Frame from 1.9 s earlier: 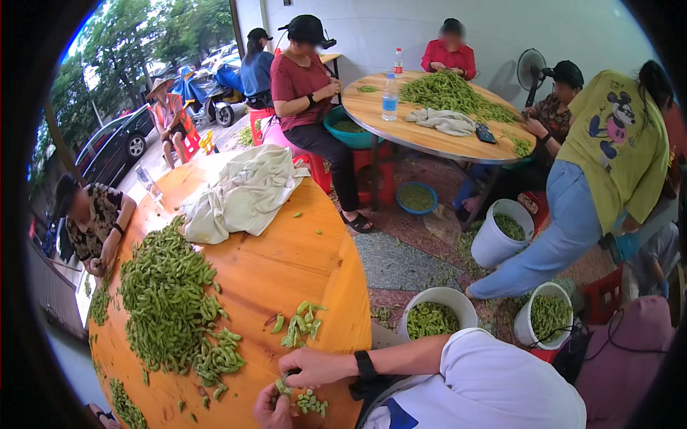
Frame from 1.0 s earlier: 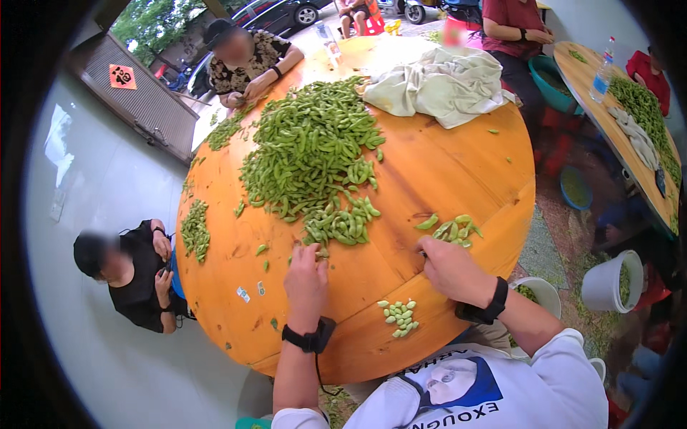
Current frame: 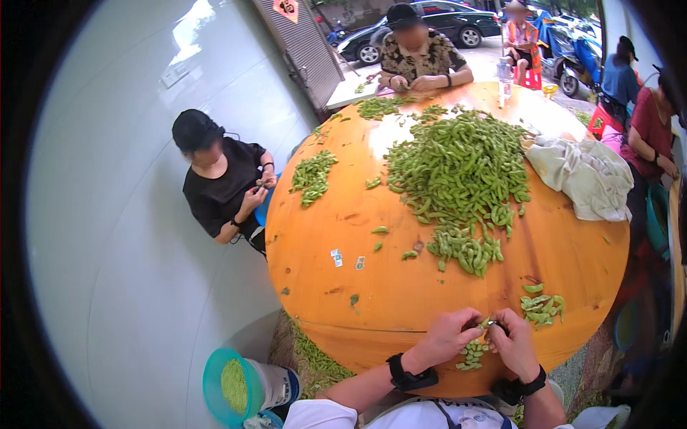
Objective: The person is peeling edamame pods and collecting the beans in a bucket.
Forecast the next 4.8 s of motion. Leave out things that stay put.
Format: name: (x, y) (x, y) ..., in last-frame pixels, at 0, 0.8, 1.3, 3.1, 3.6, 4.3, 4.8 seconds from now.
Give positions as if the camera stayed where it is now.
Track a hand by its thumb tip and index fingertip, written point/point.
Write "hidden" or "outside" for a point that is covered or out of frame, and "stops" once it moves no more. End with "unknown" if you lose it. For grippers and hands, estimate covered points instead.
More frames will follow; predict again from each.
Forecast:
left hand: (481, 330)/(480, 321) (471, 321)/(473, 319) (471, 326)/(468, 323) (474, 319)/(473, 323) (468, 323)/(472, 319) (450, 267)/(455, 254) (451, 291)/(448, 283)
right hand: (492, 327)/(489, 326) (484, 328)/(478, 327) (484, 325)/(483, 318) (483, 328)/(483, 331) (486, 323)/(488, 324) (508, 320)/(511, 313) (491, 321)/(486, 314)

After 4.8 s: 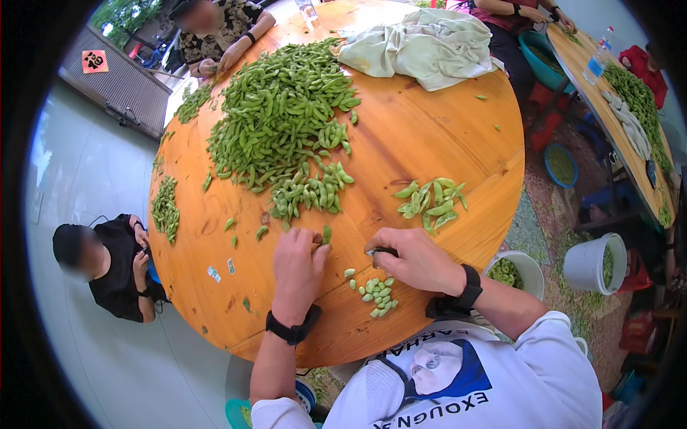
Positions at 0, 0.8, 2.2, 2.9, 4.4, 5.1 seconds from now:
small black-handled knife: (380, 251) (381, 251) (379, 254) (376, 254) (355, 256) (388, 244)
green edamame pod: (325, 235) (363, 252) (364, 262) (370, 255) (361, 262) (368, 260)
left hand: (323, 246)/(315, 239) (360, 269)/(355, 262) (352, 261)/(360, 264) (355, 265)/(356, 262) (340, 265)/(337, 260) (356, 267)/(354, 259)
right hand: (381, 254)/(373, 249) (378, 255)/(370, 253) (374, 261)/(371, 263) (373, 261)/(374, 251) (358, 264)/(358, 259) (377, 253)/(373, 258)

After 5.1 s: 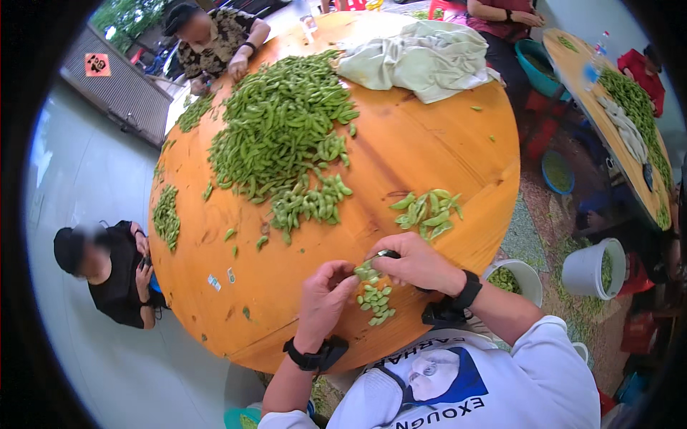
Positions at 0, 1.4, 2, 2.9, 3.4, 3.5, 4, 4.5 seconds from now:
green edamame pod: (365, 270) (396, 187) stops
green edamame pod: hidden hidden (307, 211) (359, 253) (363, 262) stops
left hand: (354, 277)/(352, 269) (351, 283)/(356, 268) (313, 217)/(306, 210) (354, 267)/(353, 261) (363, 276)/(358, 270) stops
right hand: (374, 263)/(370, 268) (386, 260)/(378, 247) (380, 268)/(369, 263) (375, 261)/(367, 259) (375, 262)/(372, 258) stops

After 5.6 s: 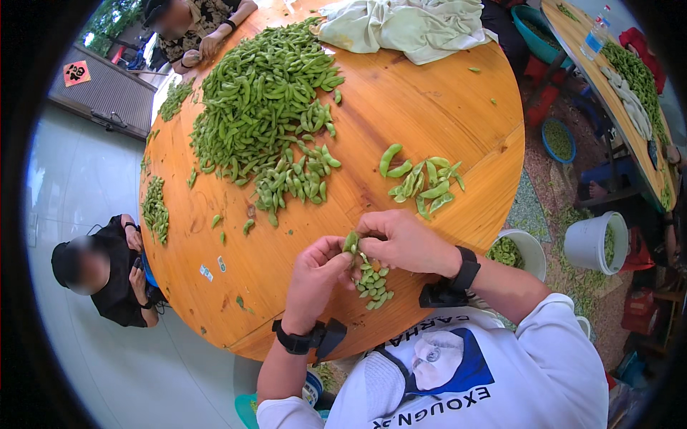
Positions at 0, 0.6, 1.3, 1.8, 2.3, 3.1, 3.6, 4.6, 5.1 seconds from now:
green edamame pod: (351, 243) (350, 247) (355, 250) (355, 252) (354, 253) (363, 246) (363, 248) (396, 164) (396, 164)
left hand: (346, 249)/(353, 245) (348, 254)/(351, 254) (354, 258)/(350, 250) (354, 259)/(352, 248) (349, 258)/(356, 247) (361, 266)/(354, 256) (356, 259)/(361, 255) (374, 264)/(372, 256) (314, 190)/(305, 186)
right hand: (364, 245)/(361, 244) (365, 246)/(361, 236) (366, 248)/(365, 243) (366, 254)/(363, 247) (365, 254)/(363, 248) (369, 251)/(363, 245) (369, 253)/(364, 245) (391, 229)/(383, 216) (374, 238)/(361, 232)

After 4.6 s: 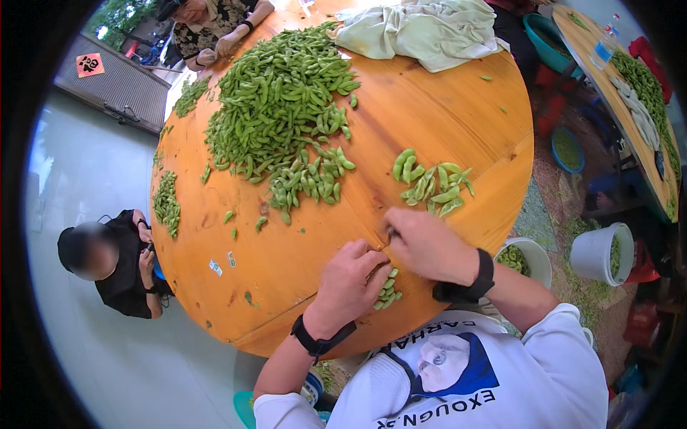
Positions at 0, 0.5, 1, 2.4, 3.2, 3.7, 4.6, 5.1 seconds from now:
small black-handled knife: (390, 231) (382, 238) (378, 239) (381, 241) (381, 239) (399, 225) (378, 243) (385, 237)
green edamame pod: hidden hidden hidden (360, 250) (364, 247) (334, 239) (361, 252) (347, 259)
left hand: (382, 265)/(380, 258) (325, 191)/(317, 187) (322, 211)/(316, 203) (353, 256)/(356, 252) (356, 253)/(358, 249) (329, 236)/(339, 231) (361, 256)/(366, 234) (358, 262)/(357, 244)
right hand: (400, 231)/(392, 219) (383, 240)/(371, 233) (378, 241)/(369, 236) (378, 245)/(374, 241) (379, 243)/(375, 240) (390, 235)/(394, 232) (368, 255)/(370, 247) (374, 246)/(377, 244)

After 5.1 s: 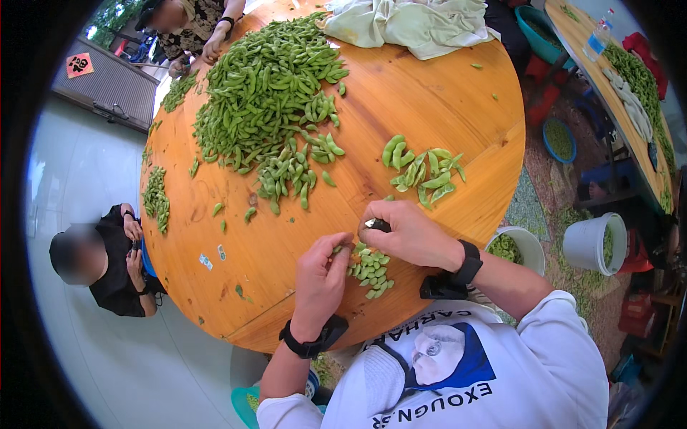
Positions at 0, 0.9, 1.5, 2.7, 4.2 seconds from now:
small black-handled knife: (377, 225) (387, 240) (393, 246) (394, 220) (381, 232)
green edamame pod: (338, 249) (363, 251) (366, 244) (366, 236) (365, 239)
left hand: (349, 252)/(348, 233) (357, 250)/(358, 250) (360, 253)/(360, 240) (350, 236)/(358, 233) (363, 241)/(364, 235)
right hand: (365, 235)/(368, 232) (368, 245)/(366, 235) (369, 240)/(365, 220) (378, 225)/(374, 216) (373, 241)/(380, 232)

